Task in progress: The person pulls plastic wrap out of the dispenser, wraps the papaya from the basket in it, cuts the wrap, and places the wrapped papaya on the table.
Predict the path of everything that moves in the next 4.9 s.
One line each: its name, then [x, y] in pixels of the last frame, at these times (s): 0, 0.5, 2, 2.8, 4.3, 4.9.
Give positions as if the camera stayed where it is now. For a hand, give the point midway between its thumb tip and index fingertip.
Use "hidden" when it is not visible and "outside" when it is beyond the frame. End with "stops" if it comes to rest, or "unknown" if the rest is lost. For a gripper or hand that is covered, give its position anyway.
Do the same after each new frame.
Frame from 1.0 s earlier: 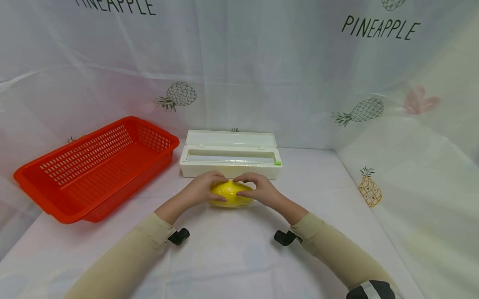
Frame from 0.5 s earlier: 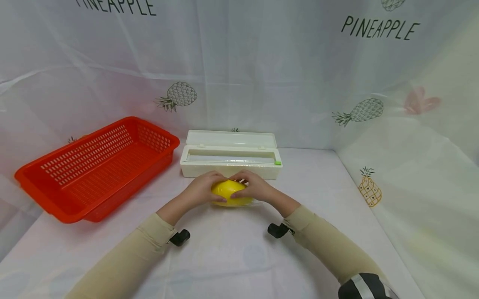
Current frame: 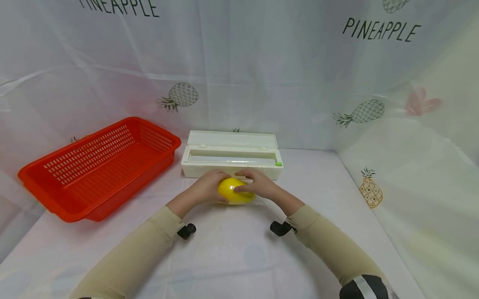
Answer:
yellow papaya: [234, 191] [231, 188] [230, 185] stops
left hand: [230, 192] [229, 187] [226, 184] [225, 181] stops

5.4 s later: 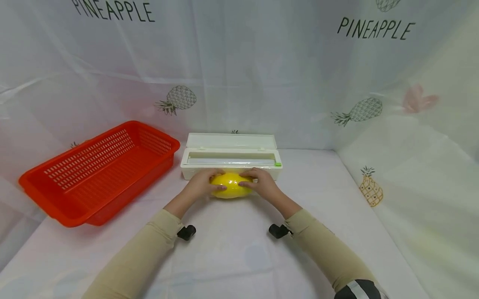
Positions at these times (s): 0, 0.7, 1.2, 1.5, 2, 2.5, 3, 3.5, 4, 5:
clear plastic wrap sheet: [231, 180] [235, 181] [236, 180] [236, 179] [238, 179] [244, 173] stops
left hand: [225, 182] [224, 180] [225, 179] [225, 181] [223, 180] [230, 167] [247, 161] [274, 164] [280, 166] [277, 167]
right hand: [239, 181] [241, 181] [244, 181] [243, 182] [264, 168] [279, 160] [272, 163] [274, 162] stops

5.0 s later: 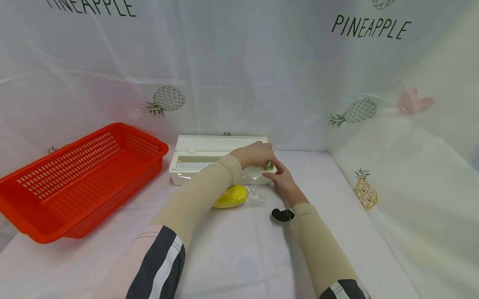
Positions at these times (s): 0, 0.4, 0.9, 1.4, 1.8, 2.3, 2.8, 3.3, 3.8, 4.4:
green slide cutter: [270, 167] [267, 167] [257, 168] [255, 167] [242, 167] [227, 167] [205, 167] [184, 167] [173, 168] hidden
left hand: [271, 171] [268, 171] [259, 170] [255, 170] [244, 171] [228, 172] [205, 172] [183, 172] [171, 171] [202, 172]

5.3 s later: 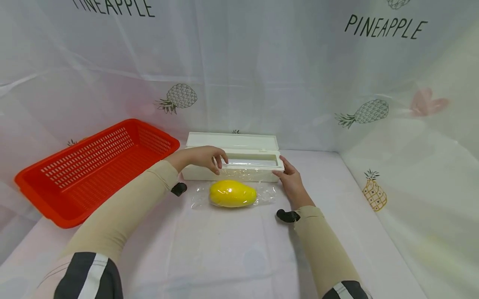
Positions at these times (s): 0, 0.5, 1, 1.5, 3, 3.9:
left hand: [224, 170] [220, 171] [220, 174] [222, 174] [225, 183] [228, 188]
right hand: [279, 164] [279, 164] [283, 162] [245, 164] [246, 186] [244, 190]

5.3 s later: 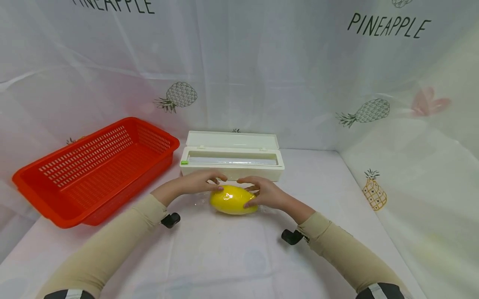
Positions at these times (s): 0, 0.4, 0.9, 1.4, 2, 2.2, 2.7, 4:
yellow papaya: [234, 200] [233, 201] [234, 201] [235, 200] [232, 196] [233, 196] [234, 197] [240, 213]
clear plastic wrap sheet: [233, 199] [233, 201] [234, 201] [235, 200] [232, 196] [233, 196] [234, 197] [235, 220]
left hand: [226, 188] [219, 185] [221, 188] [227, 199] [226, 192] [227, 196] [229, 197] [234, 205]
right hand: [241, 195] [240, 197] [242, 196] [241, 195] [240, 188] [241, 188] [236, 194] [245, 206]

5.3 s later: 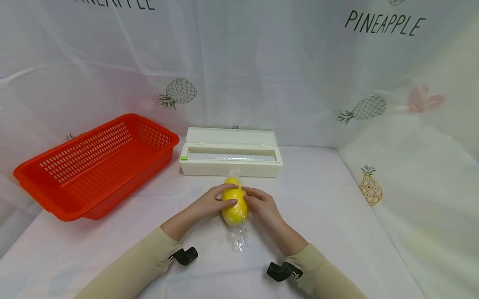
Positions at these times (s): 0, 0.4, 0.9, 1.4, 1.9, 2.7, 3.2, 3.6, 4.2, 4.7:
left hand: [239, 197] [240, 198] [239, 197] [238, 197] [238, 196] [238, 196] [238, 196] [239, 205] [240, 226] [247, 233]
right hand: [244, 195] [251, 214] [244, 229] [247, 228] [247, 236] [251, 244] [261, 235] [255, 230] [254, 237] [255, 239]

